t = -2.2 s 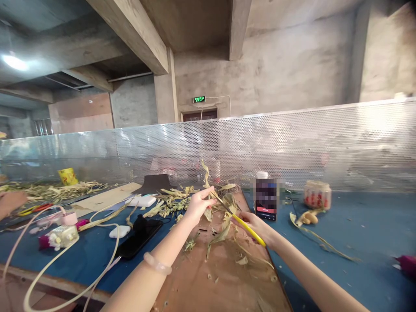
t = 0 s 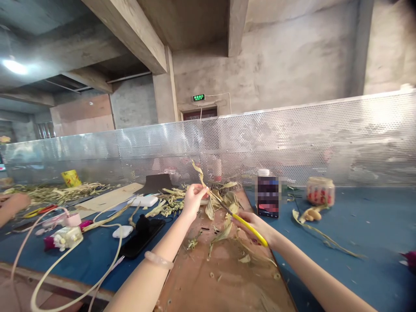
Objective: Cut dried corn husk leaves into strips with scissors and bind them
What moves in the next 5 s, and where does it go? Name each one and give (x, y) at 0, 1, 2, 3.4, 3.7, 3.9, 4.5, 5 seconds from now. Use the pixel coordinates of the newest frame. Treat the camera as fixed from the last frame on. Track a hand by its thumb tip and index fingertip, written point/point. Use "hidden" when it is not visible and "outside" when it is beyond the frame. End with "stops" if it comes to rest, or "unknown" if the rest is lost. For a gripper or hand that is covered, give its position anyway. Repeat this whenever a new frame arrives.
scissors with red and yellow handles: (243, 223) (239, 225) (240, 227) (263, 232) stops
bunch of dried corn husk strips: (203, 185) (204, 185) (206, 184) (215, 206) (215, 215) (211, 221) (219, 225) (216, 231)
left hand: (209, 188)/(204, 188) (208, 188)/(203, 187) (209, 189)/(205, 188) (216, 211)/(212, 205) unknown
right hand: (230, 220)/(238, 225) (228, 220)/(237, 228) (228, 222)/(235, 229) (225, 237)/(226, 242) (226, 246)/(226, 249) (224, 254)/(223, 259) (225, 255)/(224, 260) (232, 257)/(234, 265)

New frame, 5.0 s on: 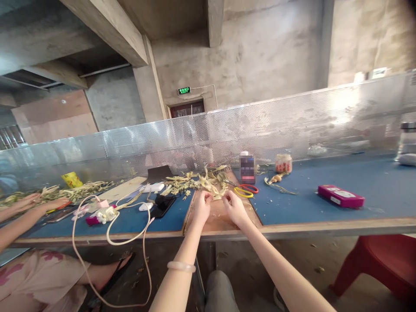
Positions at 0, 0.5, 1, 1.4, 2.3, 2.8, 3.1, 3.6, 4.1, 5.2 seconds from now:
bunch of dried corn husk strips: (214, 189) (218, 193) (225, 189) (237, 186) (194, 193) (232, 213) (233, 203) (225, 209) (237, 220) (228, 241)
left hand: (213, 197)/(213, 198) (205, 196)/(207, 197) (201, 195)/(203, 195) (197, 194)/(199, 195) (199, 196)/(201, 198) (236, 228)/(237, 228) (237, 216)/(236, 215) (229, 220)/(230, 219) (238, 231)/(241, 232) (238, 241)/(231, 229)
right hand: (225, 199)/(226, 202) (233, 195)/(232, 199) (255, 188)/(253, 192) (279, 186)/(278, 187) (308, 189)/(304, 194) (244, 232)/(240, 234) (240, 220)/(237, 225) (231, 232)/(223, 227) (249, 230)/(240, 212) (233, 256)/(214, 243)

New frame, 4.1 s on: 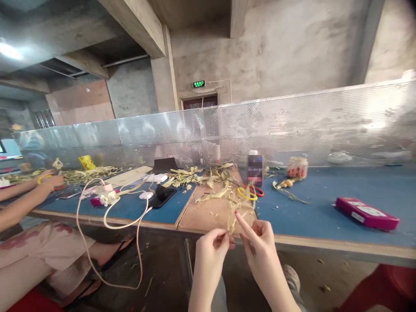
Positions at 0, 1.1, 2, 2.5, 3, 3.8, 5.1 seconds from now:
bunch of dried corn husk strips: (232, 222) (219, 243) (203, 233) (214, 237) (219, 232) (200, 242) (195, 255)
left hand: (232, 233)/(235, 235) (229, 245)/(224, 230) (203, 226)/(206, 232) (219, 232)/(215, 224) (236, 235)/(229, 230) (185, 229)/(195, 234) (181, 230)/(188, 249)
right hand: (245, 235)/(237, 214) (222, 259)/(204, 243) (220, 260)/(208, 245) (238, 252)/(237, 222) (239, 273)/(223, 239) (236, 252)/(225, 242) (231, 253)/(226, 260)

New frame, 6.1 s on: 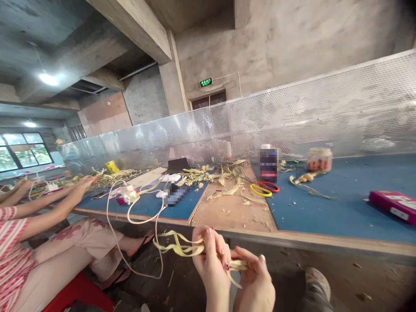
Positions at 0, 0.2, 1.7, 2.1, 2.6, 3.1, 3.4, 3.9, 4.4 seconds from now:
bunch of dried corn husk strips: (207, 252) (207, 251) (197, 235) (179, 212) (165, 179) (170, 160) (189, 161) (192, 181) (186, 192)
spool of black string: hidden hidden hidden hidden hidden (179, 165) (205, 173) (198, 189) (192, 199)
left hand: (209, 229)/(214, 238) (207, 228)/(212, 238) (190, 212)/(195, 225) (187, 190)/(189, 194) (180, 182)/(179, 180) (184, 172)/(183, 168) (206, 177)/(209, 170) (199, 194)/(202, 188) (188, 204)/(198, 197)
right hand: (256, 256)/(236, 252) (262, 256)/(238, 248) (223, 261)/(222, 244) (225, 257)/(221, 242) (241, 244)/(233, 242) (243, 240)/(235, 241) (219, 207)/(224, 188) (250, 194)/(240, 192) (234, 204)/(227, 205)

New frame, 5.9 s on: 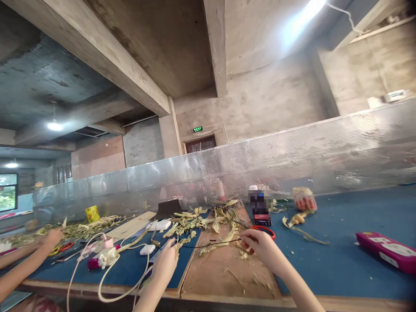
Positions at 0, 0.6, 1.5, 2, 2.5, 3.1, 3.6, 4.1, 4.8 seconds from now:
scissors with red and yellow handles: (260, 231) (260, 231) (252, 221) (245, 233) (233, 253) (221, 252) (244, 242) (255, 264) (220, 300)
bunch of dried corn husk strips: (176, 243) (193, 263) (165, 260) (172, 232) (165, 240) (166, 249) (154, 250) (162, 254) (173, 273)
left hand: (175, 254)/(182, 247) (215, 263)/(216, 265) (185, 246)/(185, 251) (180, 212)/(183, 209) (178, 225)/(181, 218) (178, 231)/(182, 223) (171, 233)/(176, 226) (181, 237)/(183, 239) (194, 263)/(191, 270)
right hand: (244, 237)/(240, 243) (236, 240)/(235, 243) (255, 227)/(256, 227) unknown

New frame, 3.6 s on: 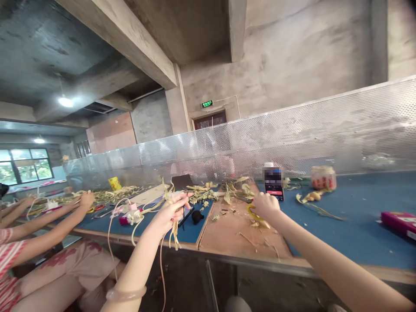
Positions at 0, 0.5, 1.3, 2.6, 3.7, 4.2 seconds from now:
scissors with red and yellow handles: (255, 211) (269, 228) (237, 252) (233, 253) (234, 258) (235, 259)
bunch of dried corn husk strips: (173, 212) (181, 215) (191, 230) (200, 235) stops
left hand: (188, 199)/(191, 194) (197, 203)/(198, 205) (210, 224)/(207, 229) (211, 222)/(210, 228) stops
right hand: (251, 207)/(256, 203) (258, 215)/(261, 242) (229, 235)/(222, 265) (229, 239)/(221, 262) (226, 244)/(227, 268) (226, 245)/(229, 270)

